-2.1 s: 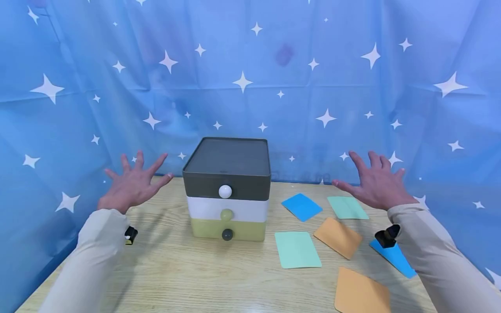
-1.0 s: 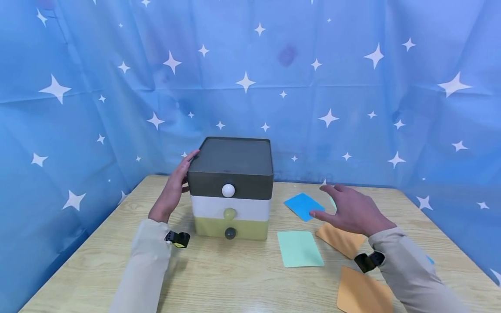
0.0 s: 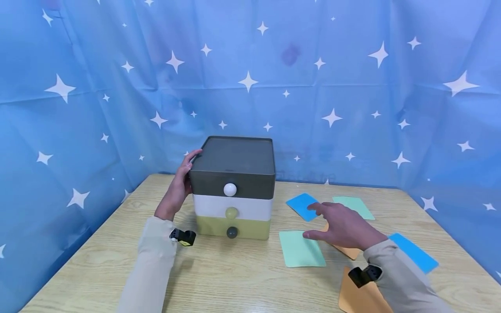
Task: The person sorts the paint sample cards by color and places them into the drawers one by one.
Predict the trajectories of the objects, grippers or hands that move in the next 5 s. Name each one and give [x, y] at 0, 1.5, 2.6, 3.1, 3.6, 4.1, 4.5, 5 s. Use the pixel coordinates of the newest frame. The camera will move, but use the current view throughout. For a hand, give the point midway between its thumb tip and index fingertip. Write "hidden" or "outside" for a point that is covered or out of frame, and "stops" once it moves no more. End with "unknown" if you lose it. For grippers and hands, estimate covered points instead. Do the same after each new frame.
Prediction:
dark gray drawer with white knob: [232, 183] [232, 183] [231, 183] [230, 185] [229, 193] [226, 201] [225, 203] [224, 211]
right hand: [312, 222] [246, 231] [229, 191] [228, 192] [224, 206] [220, 217] [220, 222] [219, 232]

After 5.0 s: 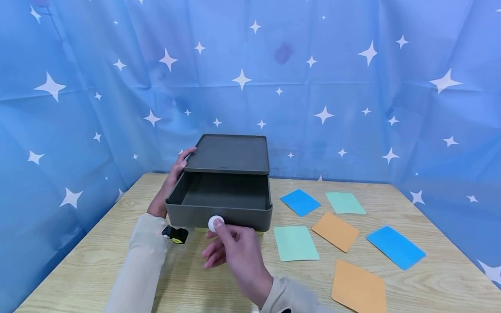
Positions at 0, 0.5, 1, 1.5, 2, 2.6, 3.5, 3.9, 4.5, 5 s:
light green paint sample card: [296, 243] [296, 243] [296, 243] [296, 243] [296, 243] [296, 243] [291, 244] [293, 241] [295, 220] [301, 192]
right hand: [214, 228] [212, 235] [234, 299] [270, 278] [289, 250] [296, 245] [296, 252] [298, 246] [300, 227] [304, 198]

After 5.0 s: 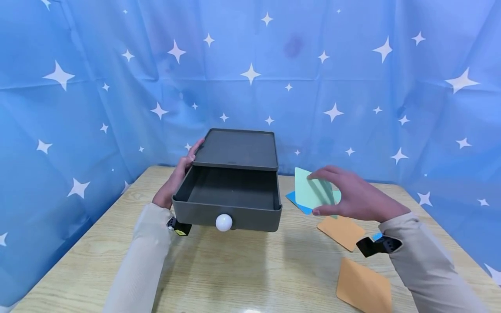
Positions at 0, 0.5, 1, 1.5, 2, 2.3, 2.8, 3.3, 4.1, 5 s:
light green paint sample card: [317, 191] [305, 174] [274, 175] [254, 182] [248, 186] [249, 187] [250, 198] stops
right hand: [315, 196] [306, 180] [277, 182] [258, 188] [251, 191] [252, 194] [254, 192] [257, 189] [304, 168] [336, 192]

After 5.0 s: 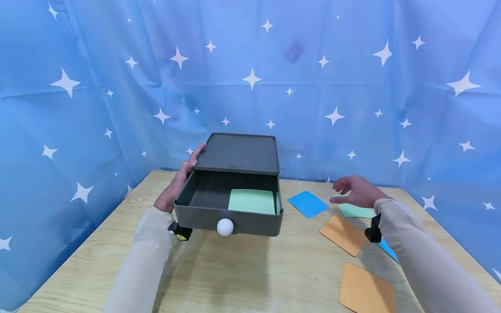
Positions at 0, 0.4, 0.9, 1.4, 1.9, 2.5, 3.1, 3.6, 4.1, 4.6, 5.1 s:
light green paint sample card: [356, 210] [356, 210] [356, 210] [347, 206] [350, 207] [348, 204] [339, 202] [328, 198] [318, 193] [313, 186] [310, 182]
right hand: [337, 195] [355, 201] [359, 206] [358, 206] [358, 209] [350, 206] [340, 206] [331, 200] [321, 196] [316, 189] [314, 186]

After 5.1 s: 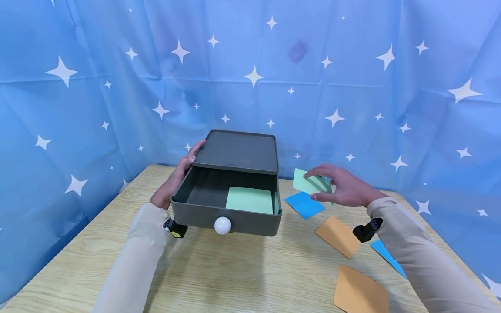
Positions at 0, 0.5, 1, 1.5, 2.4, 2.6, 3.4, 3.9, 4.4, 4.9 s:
light green paint sample card: [312, 183] [311, 178] [308, 174] [303, 173] [293, 177] [290, 176] [280, 181] [275, 181] [268, 182] [259, 184]
right hand: [314, 187] [313, 181] [310, 177] [305, 178] [296, 182] [293, 182] [283, 188] [279, 188] [272, 189] [263, 192]

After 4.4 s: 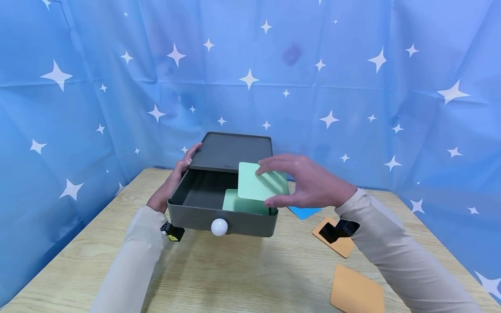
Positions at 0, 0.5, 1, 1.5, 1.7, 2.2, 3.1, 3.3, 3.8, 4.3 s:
light green paint sample card: [263, 183] [254, 185] [248, 187] [244, 187] [244, 200] stops
right hand: [267, 190] [259, 192] [252, 194] [247, 193] [248, 193] [258, 192] [251, 232] [244, 249] [233, 256] [229, 237]

